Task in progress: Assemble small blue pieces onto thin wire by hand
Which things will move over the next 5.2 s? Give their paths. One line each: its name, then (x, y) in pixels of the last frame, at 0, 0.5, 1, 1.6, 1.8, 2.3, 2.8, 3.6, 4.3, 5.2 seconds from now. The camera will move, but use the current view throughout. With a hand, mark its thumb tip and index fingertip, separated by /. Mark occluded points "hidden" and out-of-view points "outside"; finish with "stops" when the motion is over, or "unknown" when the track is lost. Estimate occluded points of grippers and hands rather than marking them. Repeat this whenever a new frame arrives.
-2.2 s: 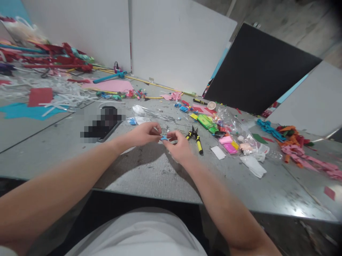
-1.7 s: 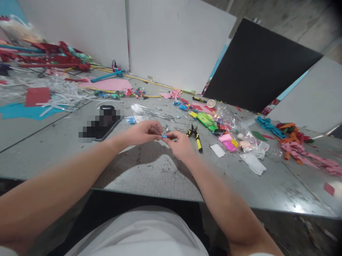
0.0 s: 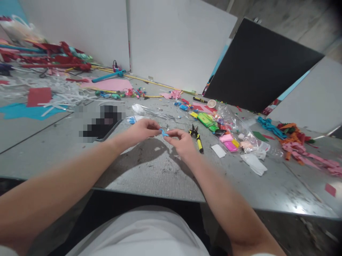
left hand: (162, 133)/(159, 132) (165, 136)/(164, 134) (166, 136)/(165, 135) (167, 135)/(164, 135) (168, 135)/(164, 134) (165, 135)/(162, 135) (167, 139)/(165, 137) (167, 134)/(165, 135) (164, 136)/(162, 137) (165, 135)/(161, 135)
right hand: (163, 137)/(166, 135) (165, 134)/(167, 133) (164, 135)/(167, 131) (168, 132)/(170, 130) (170, 131)/(172, 130) (163, 136)/(164, 137) (163, 136)/(167, 133) (165, 134)/(165, 138) (164, 135)/(164, 137) (172, 129)/(171, 131)

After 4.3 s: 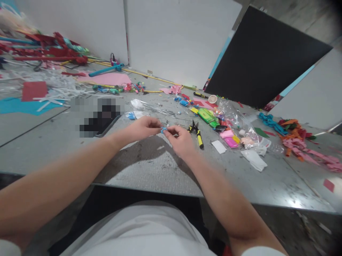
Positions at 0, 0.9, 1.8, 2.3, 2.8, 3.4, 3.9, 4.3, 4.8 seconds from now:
right hand: (163, 130)/(164, 133) (171, 125)/(171, 127) (166, 129)/(168, 131) (165, 130)/(164, 130) (166, 129)/(164, 130) (169, 128)/(169, 131) (163, 131)/(164, 131) (167, 127)/(167, 131) (165, 131)/(165, 135)

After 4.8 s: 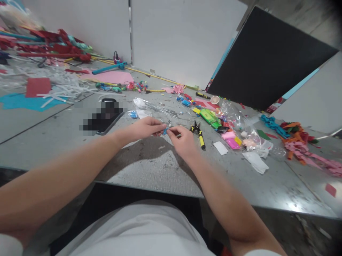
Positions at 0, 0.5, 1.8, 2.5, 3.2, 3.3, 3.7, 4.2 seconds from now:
small blue clay-like piece: (165, 131) (166, 129) (173, 131) (176, 133) (174, 136) (173, 136) (177, 132) (170, 133)
left hand: (169, 128)/(161, 135) (167, 133)/(164, 132) (152, 130)/(152, 129) (164, 129)/(161, 129) (165, 138)/(162, 133) (166, 139)/(164, 135) (153, 130)/(152, 130) (167, 136)/(168, 132)
right hand: (167, 131)/(167, 134) (168, 130)/(166, 132) (168, 131)/(173, 131) (175, 131)/(172, 127) (162, 135)/(163, 138) (164, 135)/(166, 139) (176, 123)/(177, 130) (164, 132)/(166, 133)

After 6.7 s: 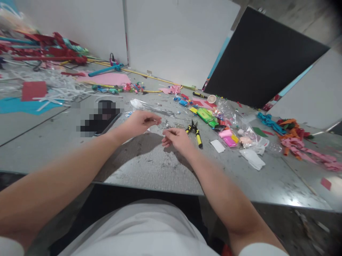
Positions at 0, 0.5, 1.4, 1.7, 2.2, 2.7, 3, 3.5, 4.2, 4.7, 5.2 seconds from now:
left hand: (158, 122)/(161, 120) (158, 122)/(158, 122) (158, 123)/(156, 125) (159, 124)/(153, 126) (157, 123)/(158, 123) (158, 124)/(161, 120) (162, 128)/(158, 130) (162, 130)/(164, 129) (162, 135)/(163, 135) (161, 135)/(159, 132) (163, 135)/(162, 134)
right hand: (160, 131)/(162, 135) (156, 138)/(161, 136) (162, 132)/(160, 129) (158, 133)/(162, 133) (160, 134)/(161, 131) (165, 130)/(162, 130) (162, 133)/(165, 132) (162, 130)/(163, 130) (159, 132)/(160, 132) stops

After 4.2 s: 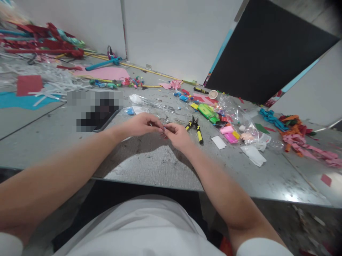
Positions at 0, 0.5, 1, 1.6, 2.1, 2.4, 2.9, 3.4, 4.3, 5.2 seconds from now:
right hand: (159, 129)/(160, 128) (158, 130)/(159, 128) (157, 130)/(161, 129) (162, 129)/(162, 133) (160, 130)/(161, 129) (164, 127)/(163, 125) (163, 125)/(165, 133) (159, 129)/(164, 132) (161, 126)/(166, 133) (163, 126)/(168, 138)

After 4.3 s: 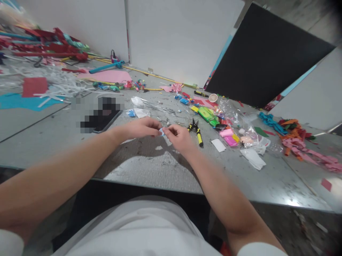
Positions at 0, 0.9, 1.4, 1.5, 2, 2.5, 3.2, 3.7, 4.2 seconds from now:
left hand: (160, 135)/(160, 136) (160, 135)/(160, 134) (162, 133)/(163, 130) (163, 133)/(164, 129) (163, 130)/(164, 127) (164, 131)/(163, 131) (165, 129)/(163, 130) (164, 136)/(160, 139) (164, 136)/(159, 139)
right hand: (162, 128)/(167, 135) (164, 128)/(168, 140) (163, 127)/(166, 136) (160, 130)/(167, 137) (160, 130)/(166, 138) (161, 127)/(165, 135) (160, 130)/(164, 131) (156, 138)/(167, 135) (160, 137)/(164, 138)

